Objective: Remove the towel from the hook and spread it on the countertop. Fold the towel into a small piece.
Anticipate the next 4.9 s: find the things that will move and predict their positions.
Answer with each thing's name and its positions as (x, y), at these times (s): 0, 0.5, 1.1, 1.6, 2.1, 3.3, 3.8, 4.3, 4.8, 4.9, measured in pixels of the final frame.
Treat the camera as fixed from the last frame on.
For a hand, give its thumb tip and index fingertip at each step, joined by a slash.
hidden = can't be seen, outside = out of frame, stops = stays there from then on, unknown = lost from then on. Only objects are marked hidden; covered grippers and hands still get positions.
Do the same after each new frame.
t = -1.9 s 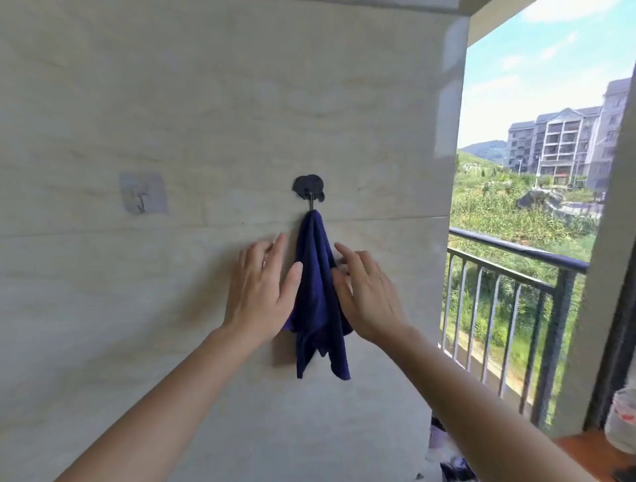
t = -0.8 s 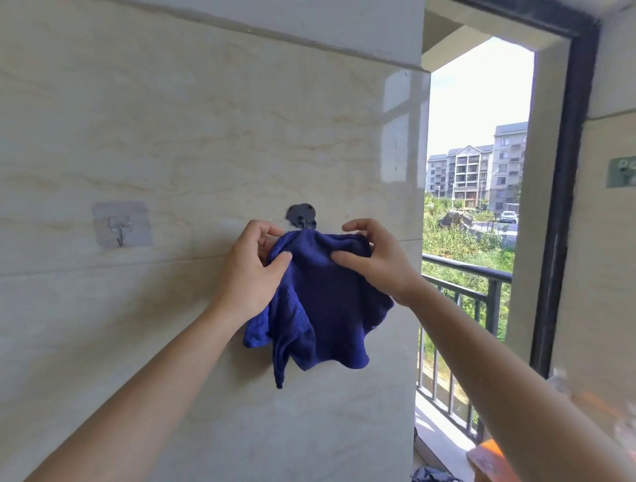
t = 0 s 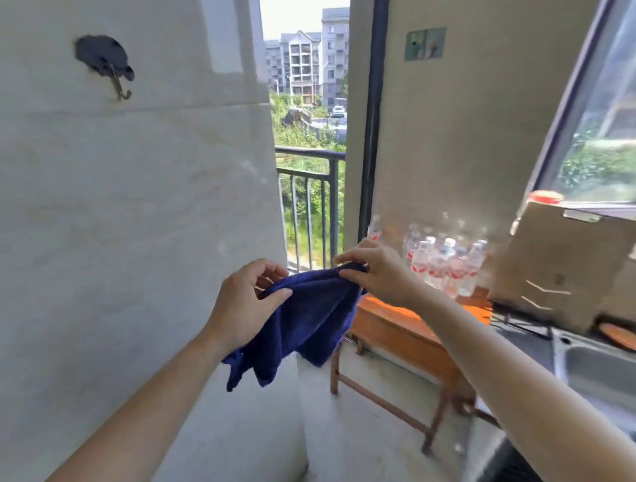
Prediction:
blue towel: (301, 316) outside hidden hidden hidden hidden hidden hidden hidden hidden
left hand: (287, 291)/(288, 279) outside unknown
right hand: (343, 274)/(334, 266) outside unknown

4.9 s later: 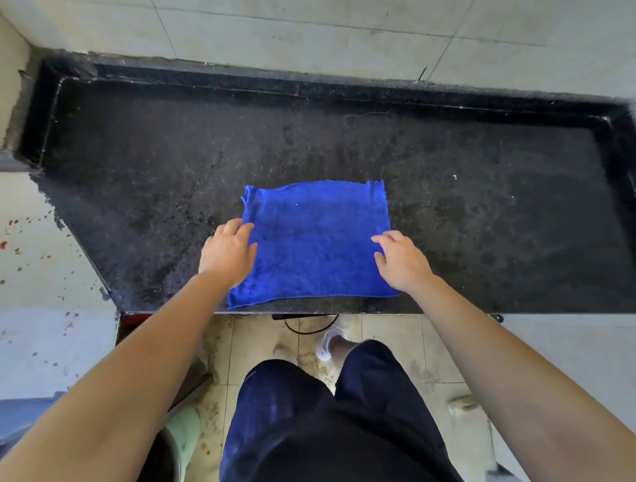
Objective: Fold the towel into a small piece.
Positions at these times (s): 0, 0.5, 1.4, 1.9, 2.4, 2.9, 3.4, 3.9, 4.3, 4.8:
blue towel: (315, 241) (311, 234) (308, 228) (307, 217) (266, 232) (267, 228) (267, 235) (269, 302) (264, 281) (270, 260)
left hand: (253, 245)/(246, 225) (271, 222)/(242, 193) (381, 277)/(378, 280) (340, 251)/(343, 251) (228, 277)/(232, 281) (235, 263)/(220, 266) (240, 279)/(227, 285) (236, 350)/(220, 339) (238, 307)/(223, 291) (235, 230)/(230, 232)
right hand: (378, 251)/(376, 235) (364, 212)/(376, 189) (383, 190)/(384, 188) (371, 171)/(368, 166) (255, 164)/(249, 159) (292, 235)/(306, 227) (297, 279)/(306, 281) (304, 346)/(313, 333) (297, 301)/(304, 283) (301, 228)/(305, 227)

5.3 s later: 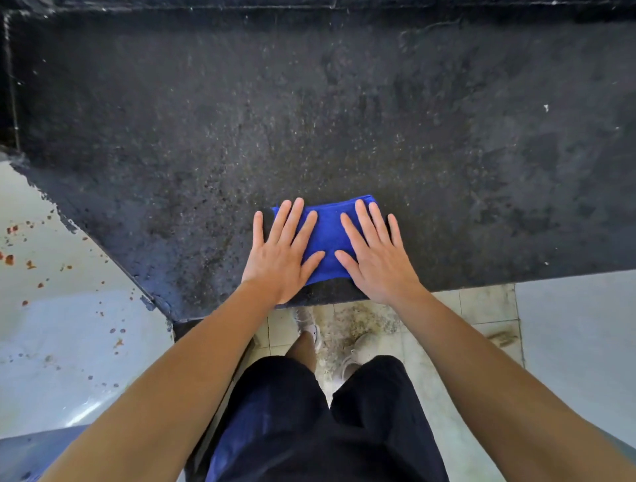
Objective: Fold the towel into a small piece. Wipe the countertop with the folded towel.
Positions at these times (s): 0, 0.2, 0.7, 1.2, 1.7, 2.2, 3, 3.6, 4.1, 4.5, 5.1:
blue towel: (326, 237) (327, 237) (335, 239) (311, 246) (299, 248) (456, 216) (621, 179) (577, 195) (551, 150) (590, 95) outside
left hand: (317, 252)/(306, 213) (318, 252)/(306, 212) (323, 260)/(309, 213) (266, 242)/(248, 211) (244, 250)/(236, 217) (305, 242)/(293, 211) (498, 210)/(484, 180) (498, 193)/(486, 169) (507, 197)/(489, 170) (516, 202)/(495, 167) (515, 202)/(490, 169)
right hand: (342, 253)/(351, 217) (342, 252)/(351, 215) (366, 253)/(387, 230) (338, 241)/(336, 226) (301, 256)/(306, 227) (447, 228)/(464, 205) (607, 190)/(616, 170) (585, 217)/(576, 191) (543, 175)/(544, 147) (573, 111)/(583, 87) outside

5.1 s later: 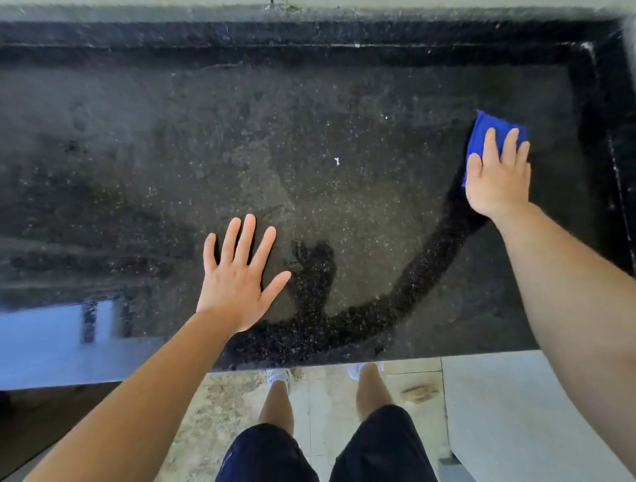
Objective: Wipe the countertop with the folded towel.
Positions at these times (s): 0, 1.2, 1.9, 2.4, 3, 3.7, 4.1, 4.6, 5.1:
blue towel: (494, 147) (496, 298) (563, 311) (554, 294) (584, 138) (521, 82) (564, 93) (430, 79) (525, 57)
left hand: (283, 271)/(266, 229) (410, 247)/(399, 208) (418, 255)/(404, 208) (447, 261)/(422, 209) (476, 208)/(452, 161) (467, 206)/(446, 161) (436, 180)/(406, 145) (413, 166)/(382, 134) (412, 168)/(383, 133)
right hand: (478, 157)/(497, 136) (494, 329)/(490, 297) (549, 336)/(556, 307) (552, 320)/(553, 291) (562, 151)/(585, 127) (508, 101)/(516, 75) (555, 109)/(565, 85) (427, 107)/(422, 79) (504, 74)/(520, 52)

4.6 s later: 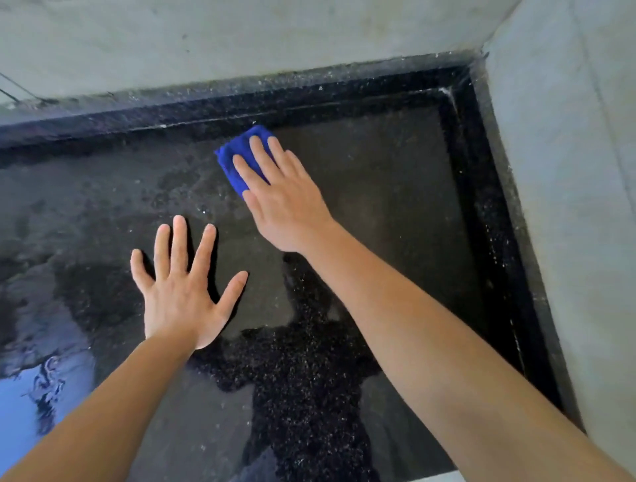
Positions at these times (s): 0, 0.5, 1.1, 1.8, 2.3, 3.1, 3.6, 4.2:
blue towel: (248, 161) (363, 120) (298, 175) (158, 148) (114, 200) (91, 277) (183, 238) outside
left hand: (240, 271)/(205, 230) (240, 272)/(207, 229) (114, 294)/(86, 243) outside outside outside outside outside
right hand: (249, 196)/(243, 160) (341, 142)/(361, 111) (276, 188)/(295, 156) (127, 160)/(164, 135) (105, 220)/(119, 182) (88, 314)/(92, 272) (179, 266)/(183, 226) outside

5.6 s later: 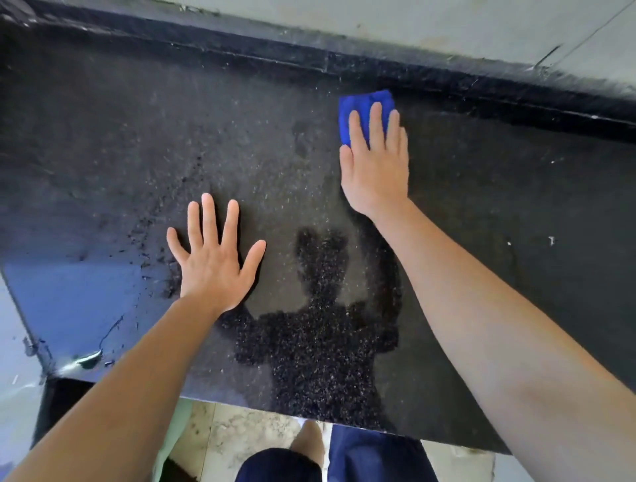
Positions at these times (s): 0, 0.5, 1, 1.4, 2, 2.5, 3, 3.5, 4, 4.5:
blue towel: (367, 121) (420, 111) (366, 153) (134, 125) (339, 95) (185, 72) (46, 95) (18, 64) outside (4, 39)
left hand: (257, 240)/(229, 204) (258, 241)/(229, 206) (231, 232)/(218, 203) (96, 189)/(71, 160) (127, 181)/(95, 147) (33, 186)/(7, 151) (27, 197)/outside stops
right hand: (346, 147)/(360, 116) (423, 134)/(431, 105) (343, 180)/(364, 153) (135, 162)/(135, 131) (312, 112)/(340, 88) (175, 92)/(194, 65) (67, 118)/(60, 89) (21, 89)/(19, 56) outside outside

